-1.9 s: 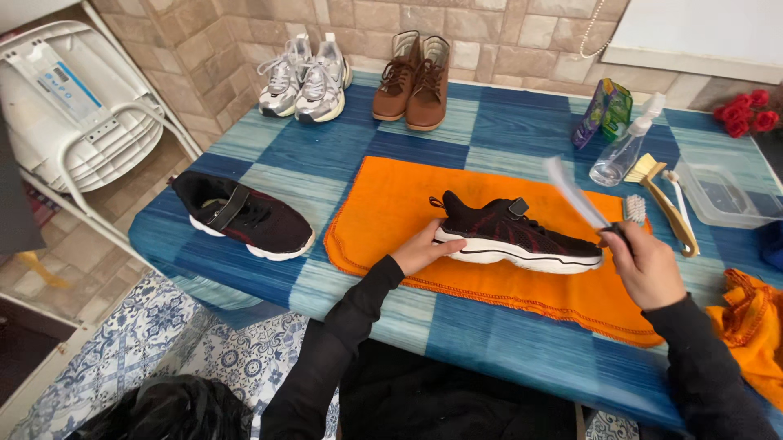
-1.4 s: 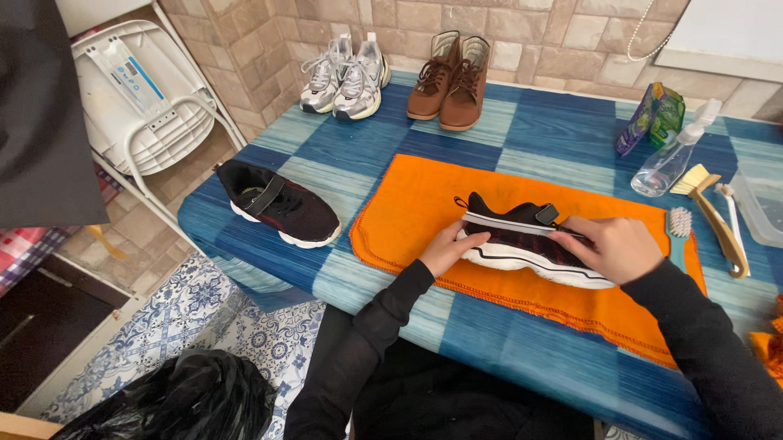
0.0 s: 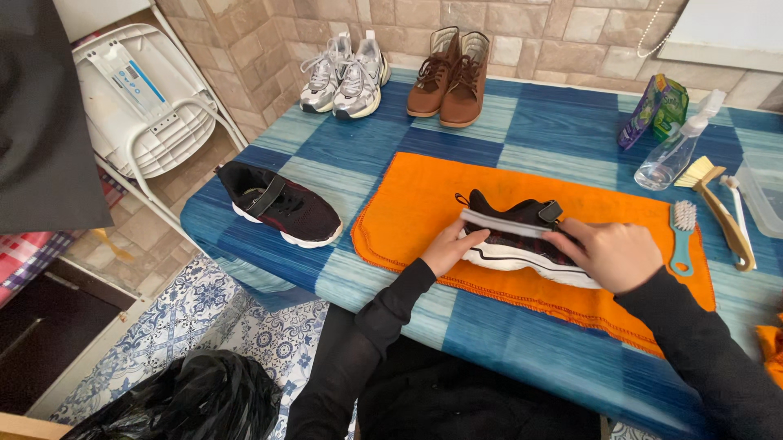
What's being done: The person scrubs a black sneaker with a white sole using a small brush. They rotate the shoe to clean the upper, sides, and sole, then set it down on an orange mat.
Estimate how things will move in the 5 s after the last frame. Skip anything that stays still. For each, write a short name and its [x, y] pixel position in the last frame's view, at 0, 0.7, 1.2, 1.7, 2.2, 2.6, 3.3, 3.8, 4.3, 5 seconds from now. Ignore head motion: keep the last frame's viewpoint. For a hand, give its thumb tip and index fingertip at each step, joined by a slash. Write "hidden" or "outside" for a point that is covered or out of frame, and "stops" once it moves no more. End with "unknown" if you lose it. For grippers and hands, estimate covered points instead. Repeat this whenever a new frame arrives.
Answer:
black sneaker with white sole: [529, 242] [533, 241] [529, 243] [530, 243] [507, 237] stops
long white brush with black handle: [551, 233] [567, 215] [586, 238] [590, 234] [549, 227] [531, 206] [532, 209] [531, 221] [528, 222] [535, 229]
left hand: [485, 232]/[485, 211] [485, 230]/[467, 214] [491, 272]/[470, 219] [488, 269]/[467, 229] [462, 256]/[445, 231] [460, 256]/[451, 232] [461, 258]/[451, 239] stops
right hand: [549, 238]/[571, 237] [564, 219]/[593, 227] [583, 243]/[604, 254] [583, 241]/[602, 254] [553, 232]/[559, 223] [533, 207]/[537, 202] [533, 208]/[540, 206] [533, 221]/[536, 219] [528, 221]/[531, 219] [536, 231]/[538, 232]

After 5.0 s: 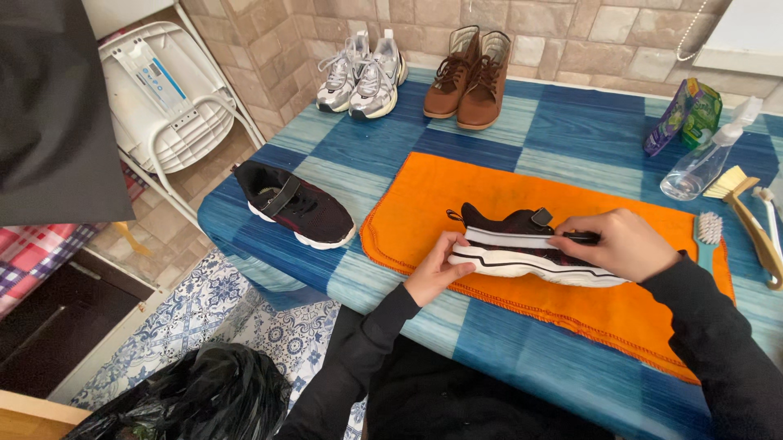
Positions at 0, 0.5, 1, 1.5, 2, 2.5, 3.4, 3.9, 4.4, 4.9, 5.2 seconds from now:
long white brush with black handle: [554, 241] [560, 236] [566, 233] [552, 251] [552, 243] [568, 233] [573, 263] [589, 251] [606, 250] [606, 266] [604, 251]
right hand: [555, 244]/[557, 244] [554, 241]/[563, 235] [558, 236]/[578, 241] [545, 254]/[559, 254] [545, 247]/[571, 252] [561, 237]/[586, 243] [569, 265]/[596, 278] [588, 252]/[604, 266] [607, 253]/[631, 270] [603, 267]/[633, 281] [605, 244]/[611, 257]

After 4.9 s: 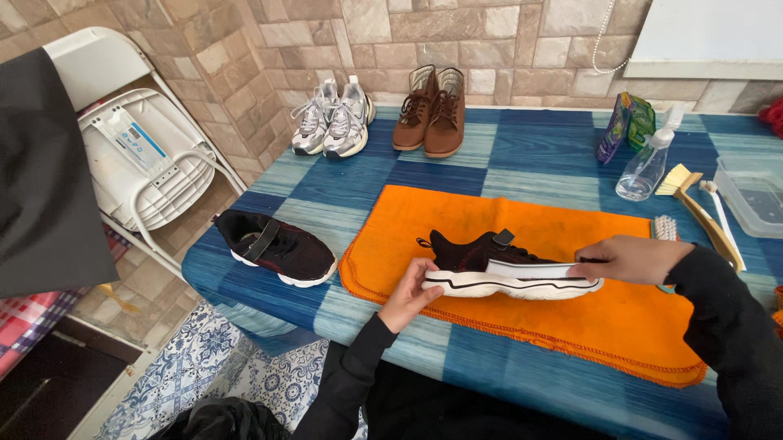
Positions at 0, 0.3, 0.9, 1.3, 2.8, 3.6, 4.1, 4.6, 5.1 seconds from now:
black sneaker with white sole: [504, 268] [507, 267] [504, 267] [507, 266] [489, 263] stops
long white brush with black handle: [573, 269] [569, 255] [572, 266] [555, 260] [520, 262] [497, 246] [504, 235] [508, 254] [519, 220]
right hand: [569, 271]/[599, 280] [567, 249]/[577, 260] [573, 265]/[585, 264] [553, 264]/[558, 274] [515, 270]/[502, 252] [491, 248]/[490, 246] [501, 237]/[497, 235] [501, 258]/[494, 246] [507, 222]/[512, 214]

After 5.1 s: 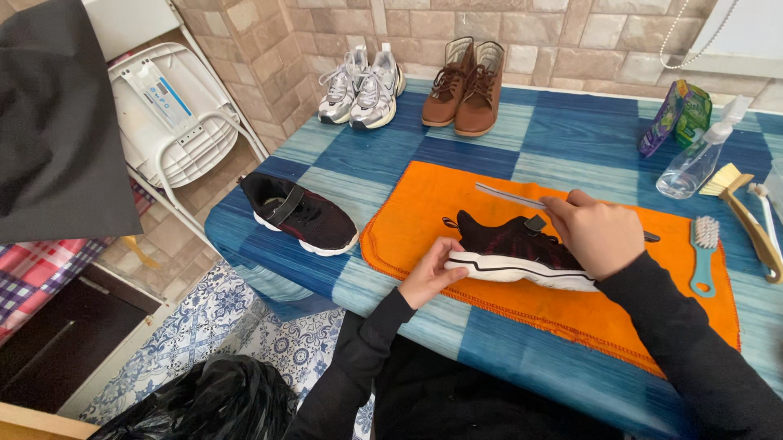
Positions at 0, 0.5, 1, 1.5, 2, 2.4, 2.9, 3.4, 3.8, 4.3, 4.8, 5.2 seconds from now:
black sneaker with white sole: [519, 254] [521, 253] [527, 255] [534, 255] [536, 258] [536, 257] [541, 258] [539, 231] [524, 238] [517, 244] stops
long white brush with black handle: [558, 209] [550, 228] [598, 261] [631, 264] [647, 265] [642, 271] [638, 271] [618, 270] [582, 286] [594, 276] stops
left hand: [465, 269]/[460, 255] [464, 269]/[461, 256] [464, 269]/[461, 256] [464, 269]/[461, 256] [464, 271]/[461, 257] [465, 271]/[463, 256] [474, 269]/[470, 251] [482, 199]/[465, 188] [490, 193]/[482, 188] [507, 210]/[498, 183] [547, 229]/[522, 232] [560, 222]/[523, 208]
right hand: [545, 210]/[550, 202] [543, 233]/[535, 223] [601, 267]/[587, 253] [633, 274]/[621, 258] [645, 270]/[633, 258] [642, 273]/[625, 266] [624, 272]/[613, 282] [594, 282]/[606, 278] [569, 297]/[578, 288] [594, 280]/[593, 274] [597, 272]/[588, 267] [592, 275]/[585, 269]

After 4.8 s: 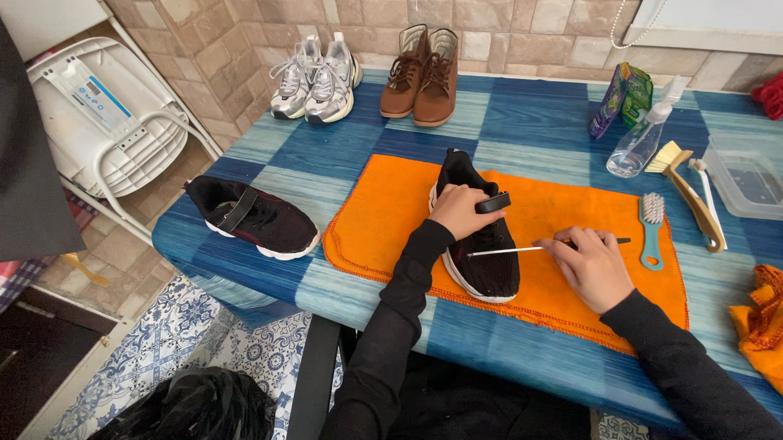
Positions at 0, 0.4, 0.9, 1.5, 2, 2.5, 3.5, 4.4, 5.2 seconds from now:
long white brush with black handle: [547, 248] [549, 251] [548, 252] [568, 266] [578, 269] [574, 262] [560, 271] [558, 272] [560, 282]
left hand: [504, 213]/[481, 218] [514, 207]/[480, 195] [501, 215]/[475, 214] [497, 199]/[502, 205] [498, 199]/[486, 212] [498, 201]/[493, 213] [496, 202]/[498, 208] [498, 203]/[500, 207] [502, 201]/[481, 216]
right hand: [552, 252]/[544, 248] [548, 255]/[542, 250] [547, 255]/[544, 253] [539, 272]/[565, 269] [548, 281]/[573, 271] [541, 275]/[571, 265] [516, 285]/[554, 278] [517, 281]/[552, 276] [521, 294]/[557, 288]

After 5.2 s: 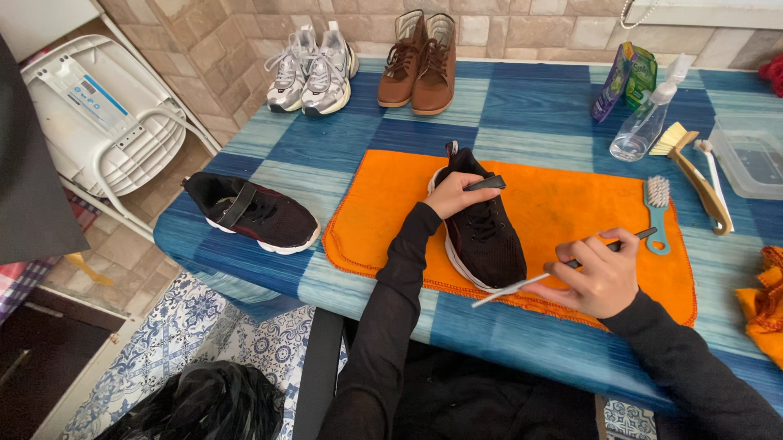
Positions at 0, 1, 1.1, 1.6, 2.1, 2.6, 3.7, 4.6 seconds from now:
long white brush with black handle: [563, 269] [559, 242] [558, 244] [557, 238] [558, 232] [572, 248] [568, 253] [550, 264]
left hand: [502, 189]/[481, 204] [497, 189]/[482, 203] [500, 189]/[483, 203] [494, 186]/[486, 201] [491, 189]/[496, 195] [492, 188]/[485, 199] [491, 188]/[496, 194] [491, 188]/[489, 200]
right hand: [523, 282]/[560, 275] [544, 247]/[562, 245] [544, 250]/[559, 248] [548, 242]/[557, 243] [551, 238]/[553, 231] [537, 257]/[573, 253] [528, 263]/[571, 259] [516, 269]/[550, 267]

